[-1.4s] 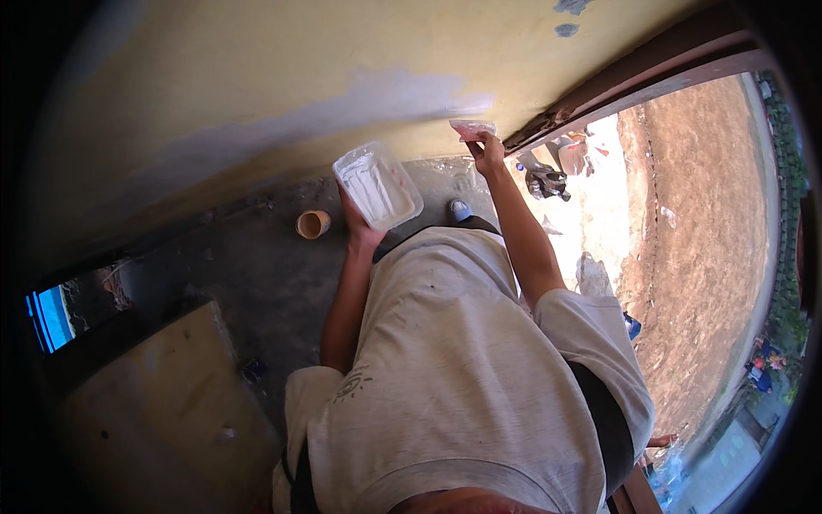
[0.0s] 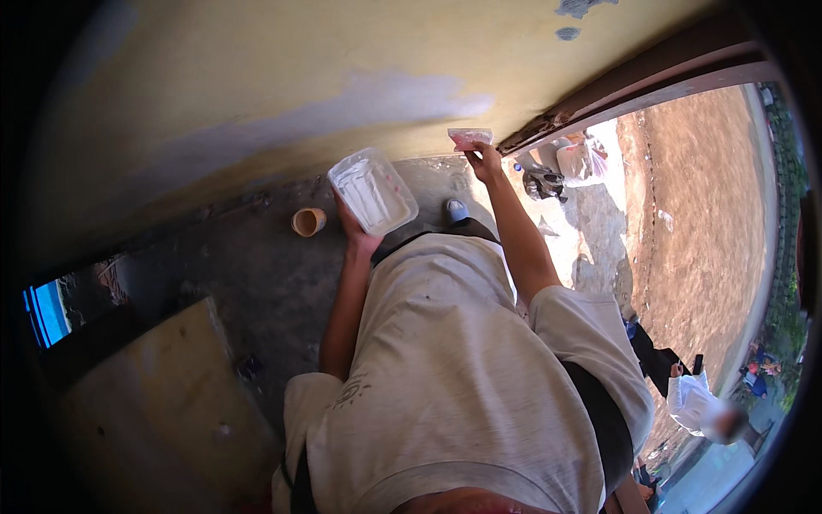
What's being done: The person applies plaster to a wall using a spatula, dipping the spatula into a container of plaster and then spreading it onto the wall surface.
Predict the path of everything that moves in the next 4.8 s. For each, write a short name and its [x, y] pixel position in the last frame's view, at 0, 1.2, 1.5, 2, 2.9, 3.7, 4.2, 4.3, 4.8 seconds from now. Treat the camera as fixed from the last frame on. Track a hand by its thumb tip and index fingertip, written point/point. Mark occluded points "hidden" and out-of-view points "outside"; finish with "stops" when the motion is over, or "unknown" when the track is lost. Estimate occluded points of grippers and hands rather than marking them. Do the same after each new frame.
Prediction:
clear plastic plaster container: [372, 191] [373, 192] [372, 192] [368, 195] [376, 190] [311, 225] [284, 252] [283, 258] [286, 261]
red plastic spatula: [470, 139] [491, 88] [470, 132] [459, 119] [457, 88] [305, 223] [272, 262] [271, 269] [270, 272]
left hand: [337, 185]/[368, 167] [336, 187]/[367, 168] [338, 187]/[366, 168] [341, 194]/[365, 174] [340, 193]/[365, 167] [277, 229]/[300, 198] [254, 259]/[270, 232] [258, 263]/[269, 242] [254, 266]/[271, 239]
right hand: [477, 142]/[474, 140] [510, 101]/[499, 95] [479, 138]/[474, 135] [466, 121]/[460, 119] [483, 84]/[475, 85] [302, 206]/[304, 198] [267, 252]/[268, 244] [265, 259]/[264, 252] [261, 263]/[262, 257]

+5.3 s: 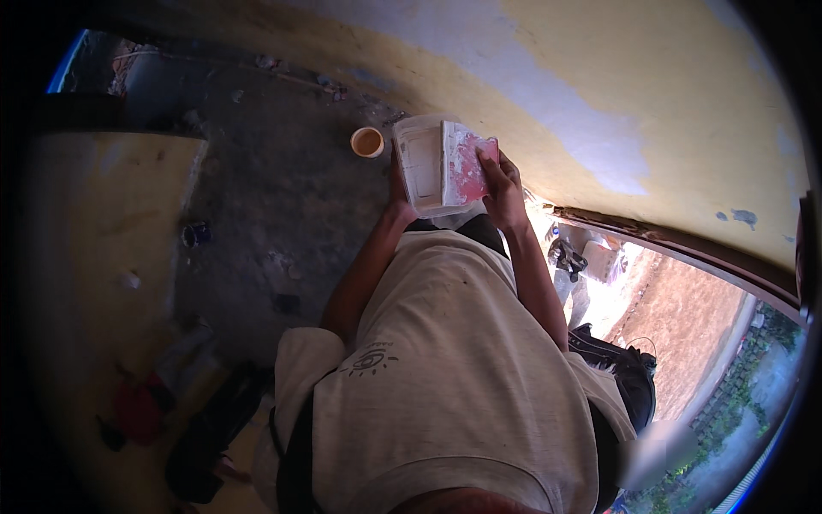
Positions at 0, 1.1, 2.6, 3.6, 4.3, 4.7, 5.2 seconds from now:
clear plastic plaster container: [430, 166] [500, 172] [522, 191] [531, 185] [543, 187] [531, 189] [533, 184]
red plastic spatula: [469, 164] [590, 185] [585, 184] [598, 191] [603, 191] [587, 173] [634, 193]
left hand: [402, 146]/[436, 140] [474, 144]/[510, 147] [505, 176]/[528, 170] [510, 161]/[538, 166] [524, 165]/[550, 166] [516, 173]/[535, 167] [512, 163]/[539, 163]
right hand: [485, 155]/[474, 150] [593, 196]/[589, 190] [588, 191]/[583, 186] [601, 198]/[596, 193] [607, 203]/[602, 196] [591, 180]/[587, 176] [636, 208]/[635, 202]

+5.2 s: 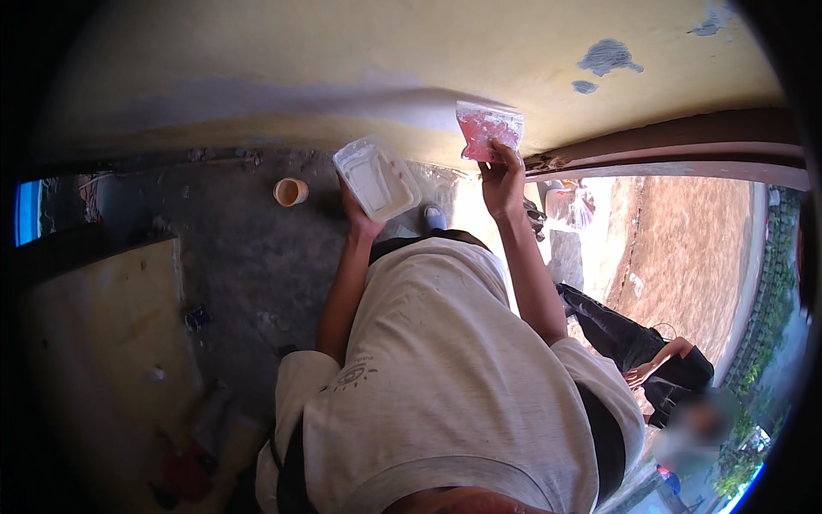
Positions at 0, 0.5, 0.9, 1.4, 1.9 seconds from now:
red plastic spatula: [489, 131] [466, 138] [493, 107] [476, 158] [487, 136]
right hand: [501, 145]/[496, 140] [471, 140]/[466, 138] [516, 115]/[511, 111] [482, 163]/[478, 160] [495, 145]/[491, 139]

